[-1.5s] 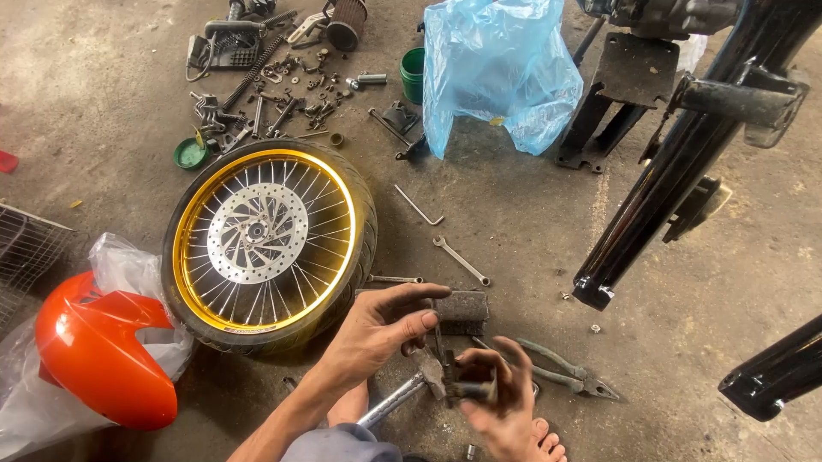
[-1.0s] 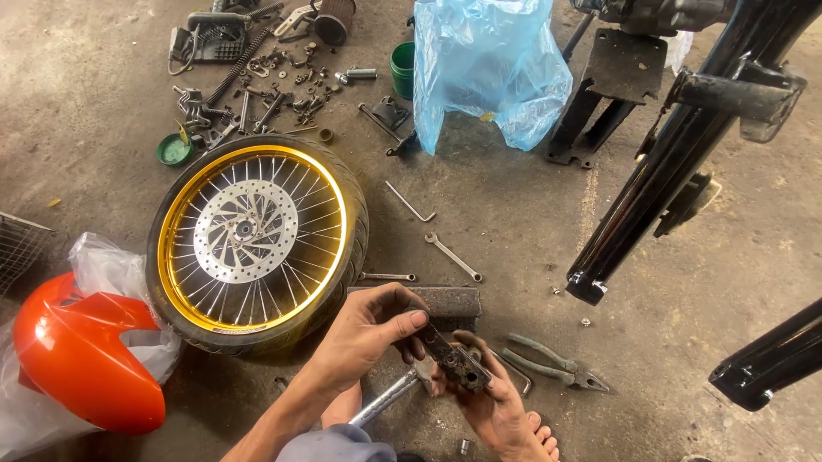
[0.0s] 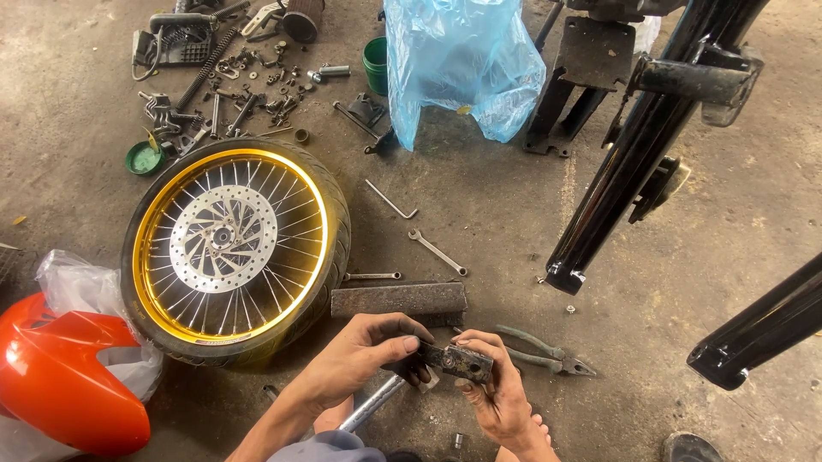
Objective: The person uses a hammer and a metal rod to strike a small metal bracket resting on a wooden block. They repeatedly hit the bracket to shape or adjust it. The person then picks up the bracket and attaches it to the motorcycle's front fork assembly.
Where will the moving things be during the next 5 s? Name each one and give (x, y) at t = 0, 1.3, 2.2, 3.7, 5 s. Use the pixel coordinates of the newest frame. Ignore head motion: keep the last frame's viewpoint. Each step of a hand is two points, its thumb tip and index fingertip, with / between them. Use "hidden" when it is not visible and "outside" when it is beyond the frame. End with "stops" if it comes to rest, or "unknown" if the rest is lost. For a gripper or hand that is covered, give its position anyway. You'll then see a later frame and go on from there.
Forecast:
small dark metal bracket: (455, 361) (456, 353) (456, 292) (480, 292) (461, 291)
steel-handled hammer: (389, 389) (389, 389) (406, 351) (448, 295) (360, 318)
left hand: (416, 347)/(432, 346) (436, 342)/(434, 353) (383, 397)/(385, 364) (422, 339)/(428, 302) (355, 377)/(348, 337)
right hand: (458, 382)/(462, 346) (450, 366)/(449, 350) (486, 306)/(473, 277) (495, 304)/(489, 280) (463, 304)/(465, 296)

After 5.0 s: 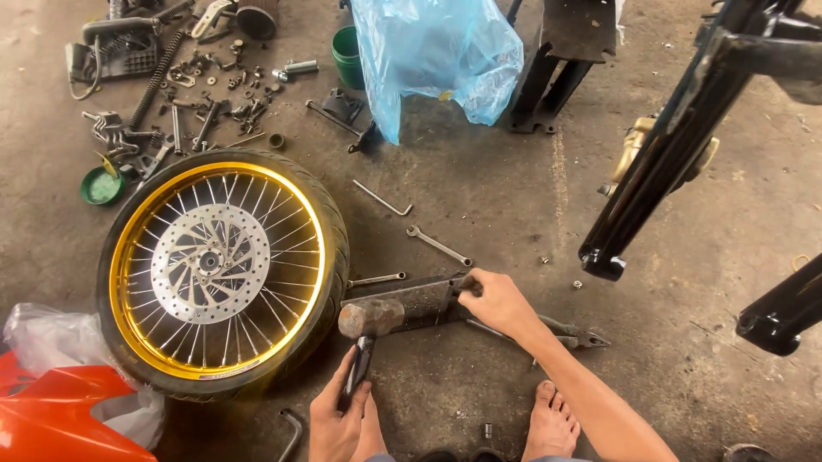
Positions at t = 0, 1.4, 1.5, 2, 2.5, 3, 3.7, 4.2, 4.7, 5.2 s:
small dark metal bracket: (462, 285) (456, 309) (456, 310) (460, 307) (458, 302) (453, 301) (454, 298) (453, 298) (472, 299) (495, 285)
steel-handled hammer: (367, 331) (403, 349) (417, 329) (416, 357) (390, 359) (393, 327) (413, 330) (386, 291) (361, 293) (395, 381)
left hand: (369, 391)/(355, 351) (402, 390)/(397, 383) (403, 372)/(408, 348) (417, 395)/(391, 398) (391, 412)/(387, 388) (387, 380)/(379, 363) (397, 378)/(394, 349) (379, 352)/(370, 321) (365, 356)/(348, 308) (385, 426)/(380, 401)
right hand: (466, 297)/(466, 289) (452, 317)/(456, 297) (449, 316)/(456, 297) (457, 315)/(462, 296) (456, 310)/(463, 295) (453, 309)/(460, 296) (451, 309)/(462, 304) (453, 308)/(463, 302) (464, 311)/(476, 295) (488, 296)/(499, 287)

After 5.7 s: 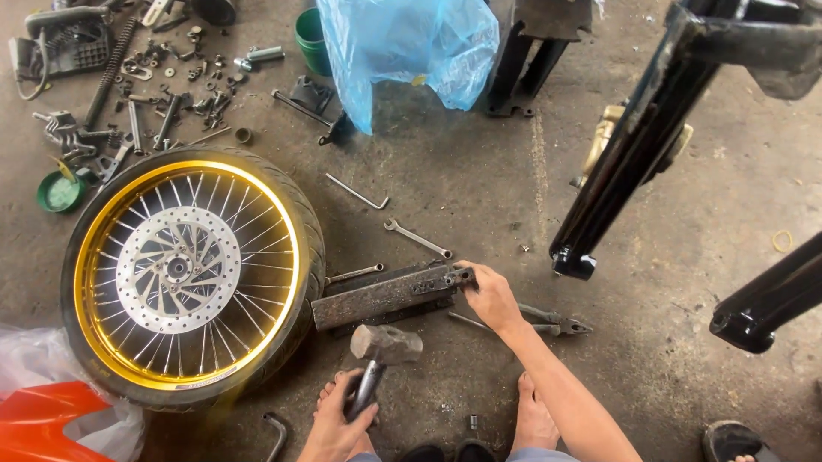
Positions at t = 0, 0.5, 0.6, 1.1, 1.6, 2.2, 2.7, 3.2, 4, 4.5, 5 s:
small dark metal bracket: (444, 281) (461, 272) (464, 271) (476, 274) (474, 280) (476, 275) (473, 274) (477, 279) (470, 274) (468, 277) (475, 292)
steel-handled hammer: (380, 357) (435, 305) (444, 300) (467, 294) (467, 295) (479, 301) (465, 291) (466, 296) (449, 304) (424, 301) (406, 304)
left hand: (373, 414)/(365, 374) (418, 350)/(414, 303) (425, 343)/(421, 295) (444, 336)/(442, 290) (442, 337)/(442, 297) (453, 342)/(454, 309) (440, 337)/(437, 296) (442, 340)/(448, 303) (429, 350)/(428, 311) (414, 340)/(410, 302) (404, 343)/(399, 305)
right hand: (466, 288)/(458, 264) (471, 280)/(462, 259) (471, 280)/(463, 260) (479, 287)/(469, 267) (479, 293)/(469, 271) (478, 292)/(471, 263) (475, 292)/(471, 259) (483, 296)/(472, 267) (483, 289)/(474, 264) (481, 287)/(475, 265) (480, 319)/(490, 267)

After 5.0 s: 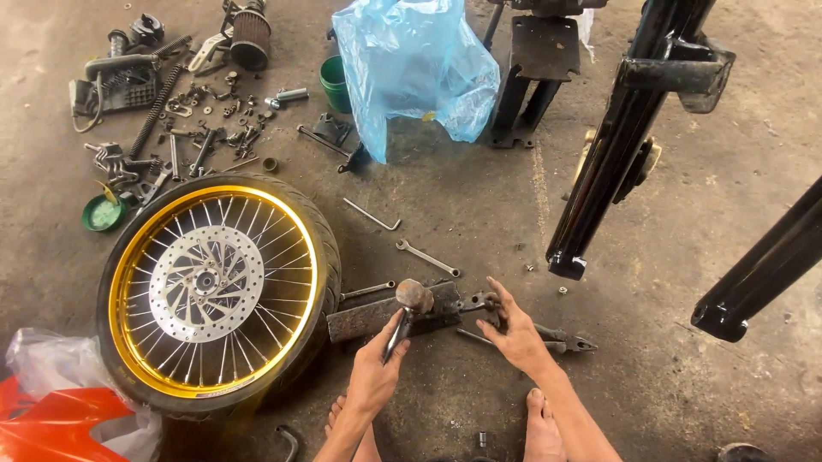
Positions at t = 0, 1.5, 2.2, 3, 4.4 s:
small dark metal bracket: (475, 303) (463, 277) (461, 286) (451, 281) (498, 309)
steel-handled hammer: (408, 308) (419, 303) (415, 304) (424, 394) (424, 394)
bent metal rod: (292, 443) (292, 443) (292, 443) hidden outside
left hand: (406, 348)/(403, 311) (416, 342)/(413, 304) (408, 344)/(406, 304) (344, 287)/(350, 287) (259, 452)/(249, 449)
right hand: (480, 330)/(490, 280) (461, 294)/(472, 258) (464, 304)/(466, 283) (449, 295)/(445, 272) (514, 311)/(515, 287)

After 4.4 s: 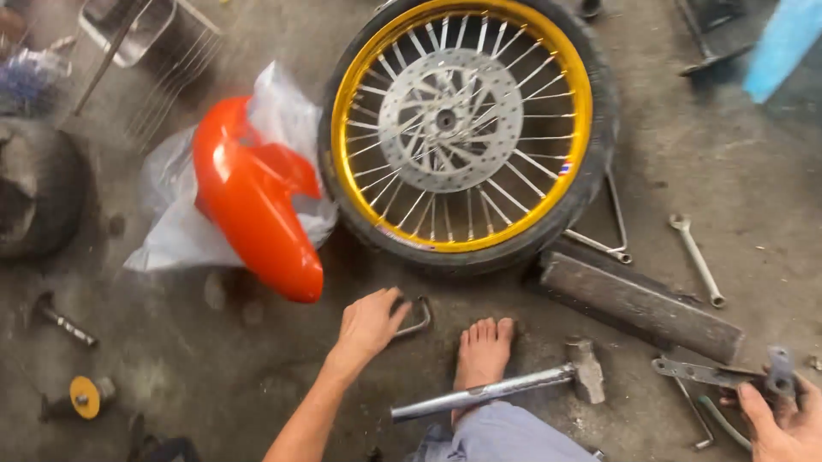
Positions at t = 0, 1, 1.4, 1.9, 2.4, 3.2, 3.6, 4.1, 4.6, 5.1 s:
small dark metal bracket: (726, 376) (738, 328) (742, 341) (709, 348) (717, 349) (702, 343) (750, 349) (742, 333) (706, 332) (704, 331)
bent metal rod: (411, 327) (612, 333) (664, 338) (583, 383) (632, 336) (641, 354) (645, 340) (645, 342) (641, 341) (564, 395)
left hand: (409, 310)/(401, 300) (556, 366)/(587, 339) (605, 373)/(640, 345) (569, 372)/(586, 368) (585, 367)/(618, 338) (589, 382)/(619, 348) (596, 372)/(623, 340) (596, 373)/(625, 341) (597, 373)/(623, 341) (574, 389)/(592, 385)
right hand: (752, 399)/(781, 378) (749, 344)/(749, 333) (750, 358)/(750, 338) (756, 365)/(749, 345) (742, 364)/(730, 344) (730, 363)/(736, 353) (782, 360)/(811, 333) (745, 323)/(738, 310) (799, 333)/(747, 328) (802, 328)/(743, 323)

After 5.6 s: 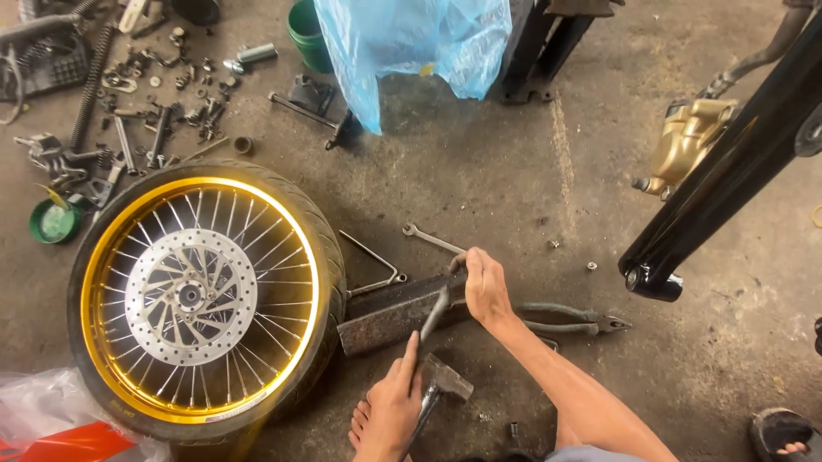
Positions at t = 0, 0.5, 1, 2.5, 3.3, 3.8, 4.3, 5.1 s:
small dark metal bracket: (447, 285) (441, 286) (438, 301) (475, 306) (469, 306) (469, 308) (474, 305) (490, 345)
bent metal rod: (430, 323) (429, 322) (403, 400) (421, 288) (438, 367) (429, 374) (419, 348) (410, 312)
left hand: (418, 381)/(414, 339) (411, 389)/(405, 358) (403, 407)/(400, 382) (428, 325)/(419, 310) (416, 411)/(413, 389) (410, 418)/(403, 398) (411, 407)/(406, 382) (447, 347)/(427, 337)
right hand: (473, 253)/(455, 273) (471, 254)/(455, 269) (471, 256)/(455, 272) (479, 328)/(484, 307) (478, 332)/(483, 319) (478, 331)/(482, 317) (481, 332)/(485, 320) (521, 360)/(516, 358)

